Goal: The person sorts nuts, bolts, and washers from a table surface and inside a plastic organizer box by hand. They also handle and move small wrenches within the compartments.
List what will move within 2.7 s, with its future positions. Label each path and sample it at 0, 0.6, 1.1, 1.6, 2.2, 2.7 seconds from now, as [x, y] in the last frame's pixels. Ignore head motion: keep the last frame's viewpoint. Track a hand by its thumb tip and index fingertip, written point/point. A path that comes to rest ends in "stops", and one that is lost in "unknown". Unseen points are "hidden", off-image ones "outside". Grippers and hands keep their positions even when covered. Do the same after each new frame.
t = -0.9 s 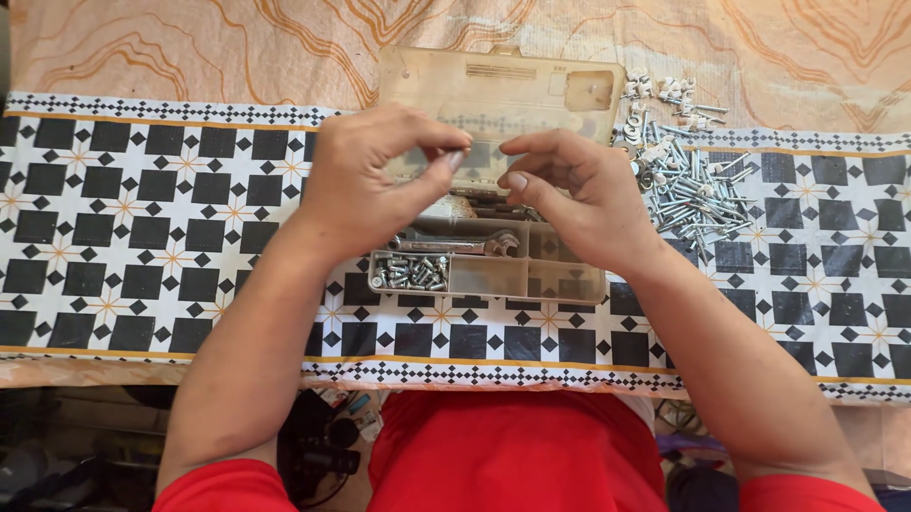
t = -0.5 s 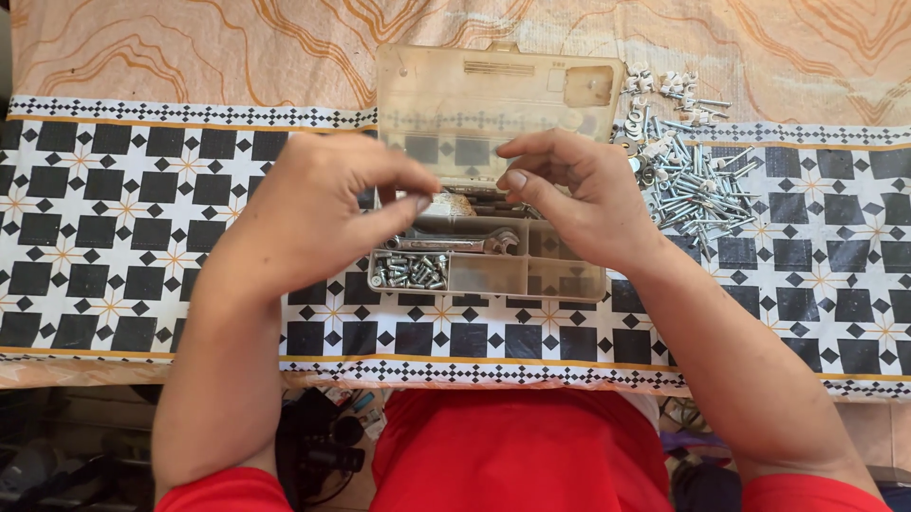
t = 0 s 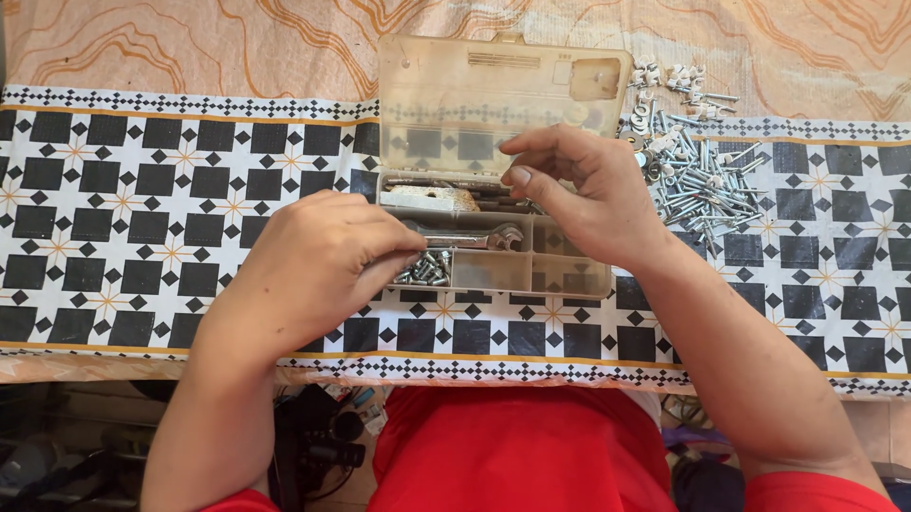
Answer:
left hand: [410, 258]/[416, 245] [399, 251]/[405, 234] [384, 256]/[408, 250] [379, 262]/[402, 259] [392, 270]/[391, 269] [391, 265]/[394, 264]

